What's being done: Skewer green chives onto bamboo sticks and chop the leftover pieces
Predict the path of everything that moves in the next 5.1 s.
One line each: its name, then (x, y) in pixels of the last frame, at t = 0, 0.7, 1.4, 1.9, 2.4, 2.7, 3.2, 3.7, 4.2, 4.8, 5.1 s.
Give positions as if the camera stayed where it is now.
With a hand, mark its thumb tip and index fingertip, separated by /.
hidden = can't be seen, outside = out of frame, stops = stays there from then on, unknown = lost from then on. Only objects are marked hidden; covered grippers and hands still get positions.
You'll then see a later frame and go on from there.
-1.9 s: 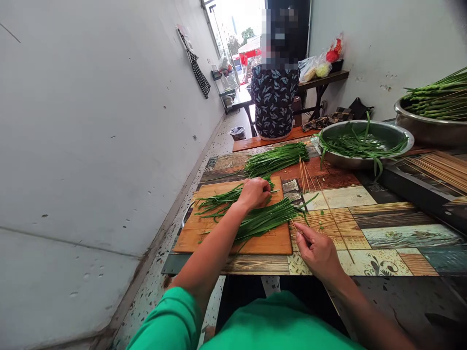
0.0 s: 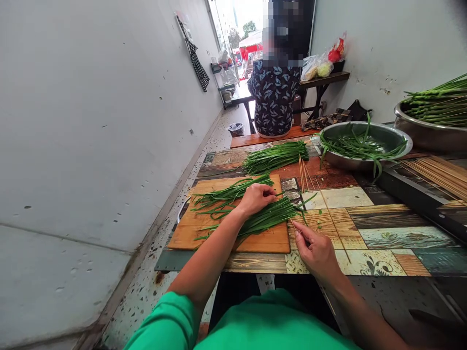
left hand: (274, 198)/(276, 197) (275, 197)/(276, 196) (275, 198)/(276, 197) (275, 198)/(276, 197) (272, 202)/(279, 201) (262, 190)/(264, 189) (268, 188)/(269, 189) (267, 192)/(269, 189) (274, 195)/(274, 194) (277, 197)/(276, 196) (277, 198)/(278, 197)

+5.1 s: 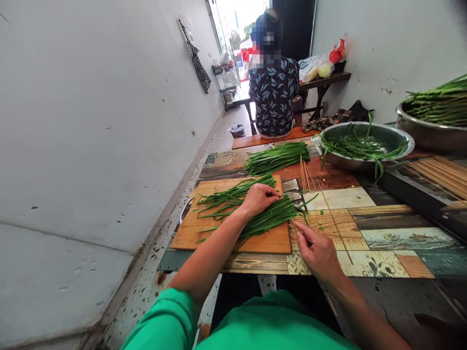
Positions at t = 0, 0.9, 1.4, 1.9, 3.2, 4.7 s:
left hand: (279, 199)/(280, 198) (282, 198)/(282, 200) (280, 196)/(280, 200) (284, 199)/(279, 210) (267, 192)/(270, 188) (267, 194)/(269, 194)

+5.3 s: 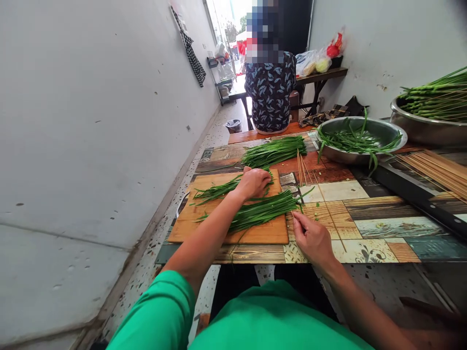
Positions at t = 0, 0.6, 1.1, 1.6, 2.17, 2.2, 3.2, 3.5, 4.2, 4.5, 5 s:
left hand: (269, 180)/(269, 184) (274, 186)/(276, 188) (274, 186)/(277, 187) (277, 189)/(281, 190) (266, 183)/(263, 184) (267, 182)/(264, 184) (271, 182)/(273, 184) (273, 187)/(275, 187) (275, 185)/(277, 186) (276, 185)/(277, 186) (277, 192)/(281, 193)

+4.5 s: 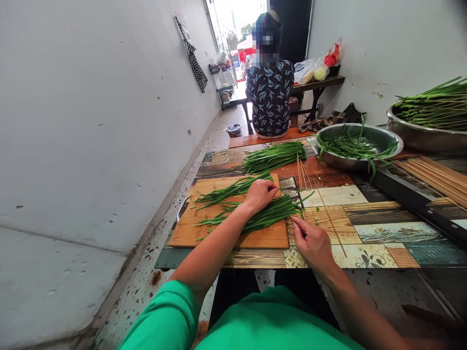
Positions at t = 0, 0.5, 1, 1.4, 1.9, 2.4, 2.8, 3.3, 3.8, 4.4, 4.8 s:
bamboo skewer threaded with green chives: (263, 214) (262, 215) (262, 214) (262, 214) (261, 215) (262, 214) (263, 215) (262, 217) (267, 214) (269, 210) (262, 178)
left hand: (276, 190)/(277, 191) (278, 197)/(281, 198) (263, 187)/(264, 188) (268, 189)/(271, 188) (271, 190)/(275, 189) (272, 191)/(278, 188) (273, 191)/(276, 190) (274, 194)/(278, 193) (276, 191)/(276, 198) (282, 222)/(276, 188) (250, 214)/(252, 188)
right hand: (296, 225)/(289, 217) (297, 225)/(290, 217) (296, 225)/(290, 217) (296, 225)/(289, 217) (295, 225)/(289, 217) (295, 225)/(289, 217) (295, 225)/(288, 217) (295, 225)/(289, 217) (295, 226)/(292, 217) (298, 218)/(300, 210) (294, 177)/(295, 167)

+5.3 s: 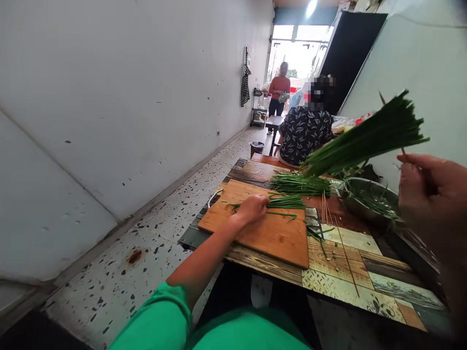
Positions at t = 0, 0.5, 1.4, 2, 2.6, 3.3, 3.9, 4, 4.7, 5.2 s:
bamboo skewer threaded with green chives: (365, 139) (256, 215) (274, 230) (271, 229) (274, 229) stops
small bunch of loose green chives: (271, 202) (279, 198) (284, 200) (273, 197) (265, 201) stops
left hand: (263, 206)/(269, 205) (207, 201)/(207, 188) (283, 215)/(279, 192) (271, 200)/(272, 200) (284, 203)/(284, 204) (286, 201)/(287, 202) (287, 210)/(291, 211) stops
right hand: (408, 169)/(401, 151) (312, 225)/(304, 219) (310, 246)/(304, 240) stops

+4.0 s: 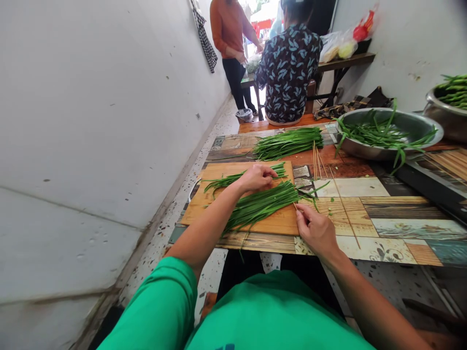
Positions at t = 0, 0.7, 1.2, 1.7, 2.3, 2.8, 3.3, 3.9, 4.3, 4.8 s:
left hand: (269, 180)/(276, 179) (269, 181)/(277, 178) (269, 182)/(278, 179) (268, 184)/(278, 183) (275, 179)/(278, 179) (277, 180)/(281, 178) (278, 181)/(281, 179) (271, 177)/(276, 177) (272, 177)/(274, 179) (272, 171)/(274, 172)

